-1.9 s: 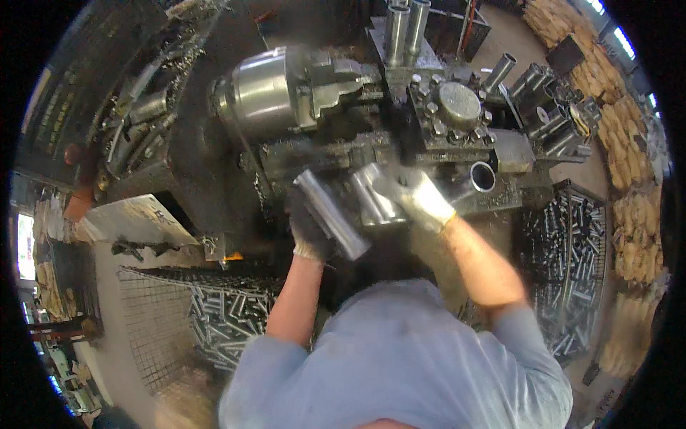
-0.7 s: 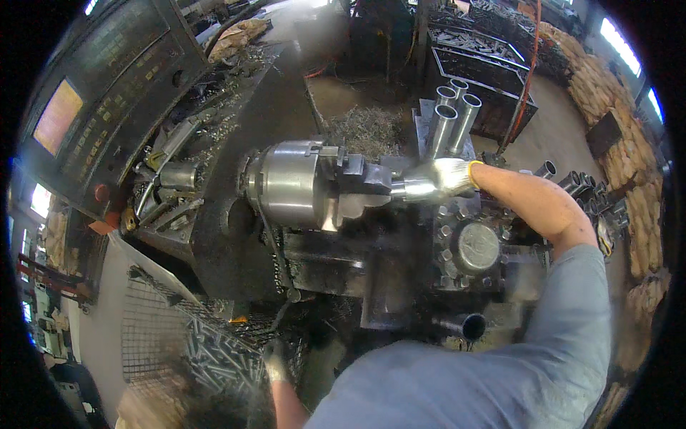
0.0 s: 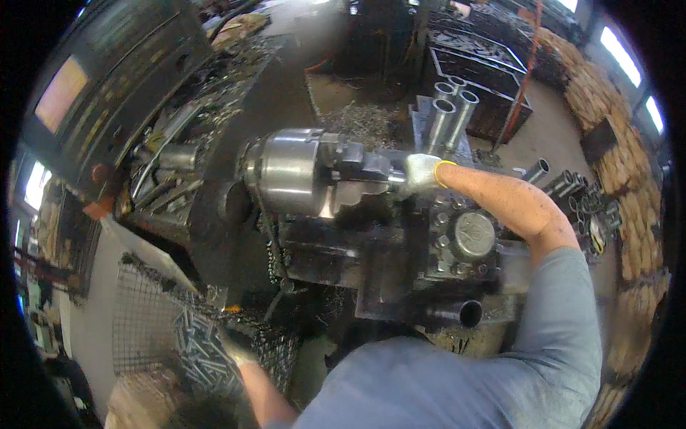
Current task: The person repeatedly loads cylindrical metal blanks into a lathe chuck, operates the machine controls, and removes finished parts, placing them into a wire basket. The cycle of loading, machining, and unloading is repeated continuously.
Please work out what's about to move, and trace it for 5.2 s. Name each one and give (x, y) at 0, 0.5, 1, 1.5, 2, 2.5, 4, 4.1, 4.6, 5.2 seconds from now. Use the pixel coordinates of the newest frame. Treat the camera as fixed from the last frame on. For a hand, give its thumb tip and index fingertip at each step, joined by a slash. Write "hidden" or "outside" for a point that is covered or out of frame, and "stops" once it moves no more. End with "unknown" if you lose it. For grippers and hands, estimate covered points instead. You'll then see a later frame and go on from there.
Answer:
flared steel tube: (456, 313) (456, 313) (456, 313) (456, 313) (444, 320) outside outside stops
left hand: (217, 322)/(231, 325) (219, 309)/(225, 309) (190, 294)/(173, 288) (157, 167)/(135, 146) (341, 396)/(332, 387) outside unknown
right hand: (403, 197)/(413, 184) (398, 194)/(388, 166) (521, 243)/(529, 221) (498, 330)/(502, 320) (439, 310)/(442, 311) outside unknown

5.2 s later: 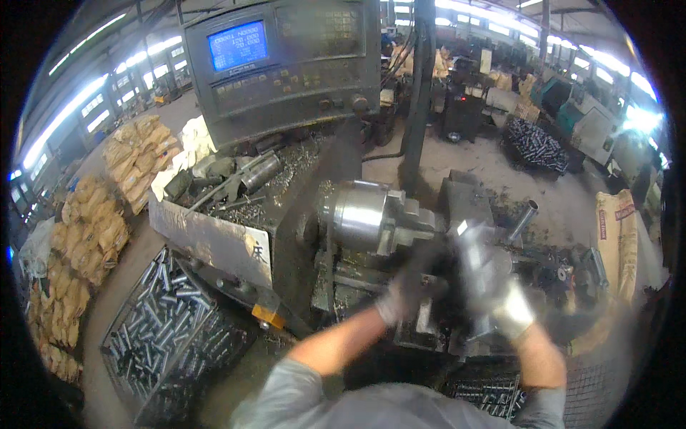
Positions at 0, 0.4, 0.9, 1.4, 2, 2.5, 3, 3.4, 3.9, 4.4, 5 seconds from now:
flared steel tube: (485, 327) (485, 327) (485, 327) (411, 346) (418, 266) (442, 227) (439, 229) (439, 227) (439, 227) hidden hidden
flared steel tube: (474, 257) (421, 326) hidden hidden hidden hidden hidden hidden hidden hidden hidden
split steel clamping sleeve: (479, 273) (413, 319) (408, 328) (404, 345) (419, 275) (420, 226) (419, 229) (418, 225) (418, 225) hidden hidden
left hand: (443, 281)/(442, 245) (423, 311)/(425, 317) (386, 322)/(400, 321) (390, 316)/(406, 326) (407, 276)/(404, 271) (331, 335)/(332, 331) (251, 325)/(262, 328) (252, 326)/(249, 323) (332, 133)/(314, 98) (317, 394)/(312, 392) unknown
right hand: (465, 297)/(470, 275) (422, 355)/(428, 348) outside (422, 349)/(425, 322) (405, 299)/(415, 270) (456, 248)/(454, 233) (451, 244)/(452, 238) (465, 218)/(466, 199) (441, 353)/(438, 338) (375, 389)/(369, 383) outside

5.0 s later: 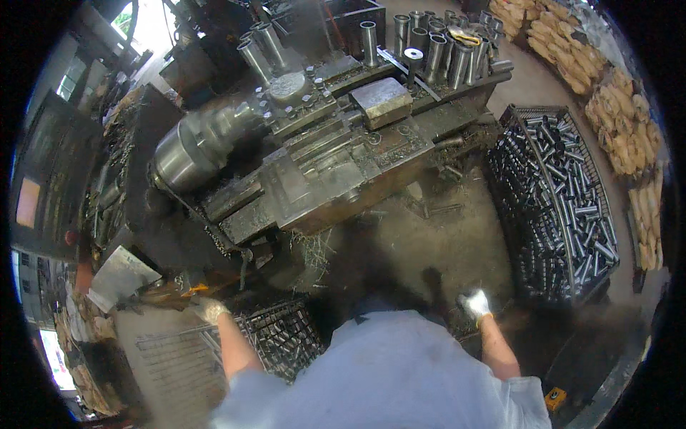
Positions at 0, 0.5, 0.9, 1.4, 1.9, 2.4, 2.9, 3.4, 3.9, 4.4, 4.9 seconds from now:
flared steel tube: (247, 114) (247, 114) (247, 114) (247, 114) (247, 114) (247, 114) (247, 114) (247, 114) (247, 114) (247, 114) (237, 131)
flared steel tube: hidden hidden hidden hidden (563, 197) (427, 252) (332, 324) (260, 194) (270, 175) stops
flared steel tube: hidden hidden hidden hidden (540, 267) (590, 225) (460, 61) (271, 70) (263, 69) stops
steel lathe chuck: (191, 150) (191, 150) (191, 150) (191, 150) (191, 150) (191, 150) (191, 150) (191, 150) (191, 150) (177, 175) (180, 177)
left hand: (198, 297)/(190, 297) (312, 251)/(303, 248) (514, 210)/(516, 203) (564, 226)/(567, 220) (567, 203)/(564, 191) (448, 255)/(427, 265) (331, 321)/(315, 327) (265, 195)/(235, 183) (280, 183)/(262, 151) (205, 181)/(178, 167) (195, 168)/(177, 144)
right hand: (458, 296)/(461, 295) (487, 273)/(489, 267) (577, 270)/(576, 274) (555, 274)/(552, 277) (542, 276)/(541, 277) (585, 224)/(588, 223) (486, 64)/(486, 56) (264, 65)/(269, 59) (263, 144)/(265, 135) (227, 113)/(223, 105) (260, 140)/(257, 129)

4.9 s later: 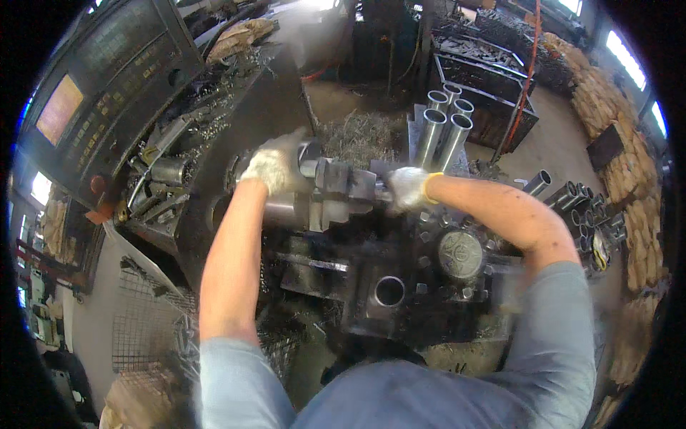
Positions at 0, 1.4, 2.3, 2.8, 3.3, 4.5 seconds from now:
flared steel tube: (384, 189) (370, 351) (440, 334) stops
flared steel tube: (387, 297) (387, 297) (309, 310) (344, 314) (396, 188) (389, 192)
split steel clamping sleeve: (362, 187) (346, 333) (365, 315) (349, 329) (369, 186) (360, 186)
left hand: (313, 194)/(309, 140) (332, 313)/(349, 314) (274, 278)/(308, 275) (348, 270)/(362, 269) (281, 326)/(280, 323) (151, 233)/(138, 223)
right hand: (397, 214)/(399, 193) (371, 368)/(370, 347) (365, 324)/(372, 316) (343, 369)/(360, 314) (419, 207)/(416, 185) (527, 290)/(536, 279)

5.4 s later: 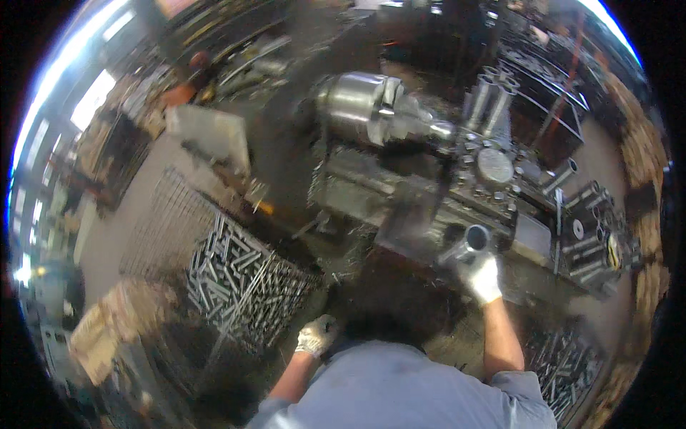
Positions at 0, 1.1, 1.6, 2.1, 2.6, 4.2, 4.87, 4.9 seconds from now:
flared steel tube: (465, 246) outside outside outside outside outside outside outside
left hand: (337, 326)/(333, 321) outside outside unknown
right hand: (454, 261)/(467, 254) outside outside outside outside outside outside outside

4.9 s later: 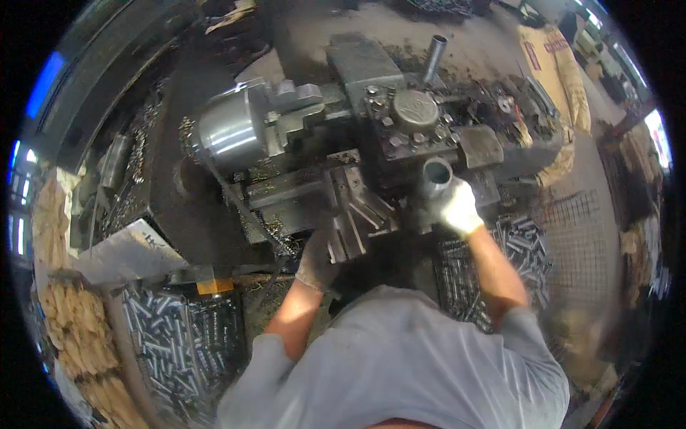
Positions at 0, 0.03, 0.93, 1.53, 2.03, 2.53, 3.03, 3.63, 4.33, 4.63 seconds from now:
flared steel tube: (433, 184) (426, 195) (316, 124) (329, 102) (326, 98) (327, 98) (327, 98) hidden hidden hidden
split steel clamping sleeve: (357, 223) (355, 221) (336, 130) (306, 110) (304, 108) (304, 108) (304, 108) hidden hidden hidden
left hand: (317, 214)/(344, 212) (318, 215)/(346, 215) (353, 195)/(338, 173) (262, 292)/(258, 292) (222, 301)/(224, 294) (181, 176)/(160, 159) (224, 137)/(202, 119) outside outside (361, 428)/(365, 425)
right hand: (424, 208)/(432, 180) (413, 207)/(419, 179) (351, 175)/(337, 109) (349, 120)/(339, 104) (333, 111)/(326, 96) (397, 200)/(382, 176) (381, 254)/(370, 242) (324, 410)/(319, 406) (327, 427)/(322, 422) (260, 416)/(256, 411)

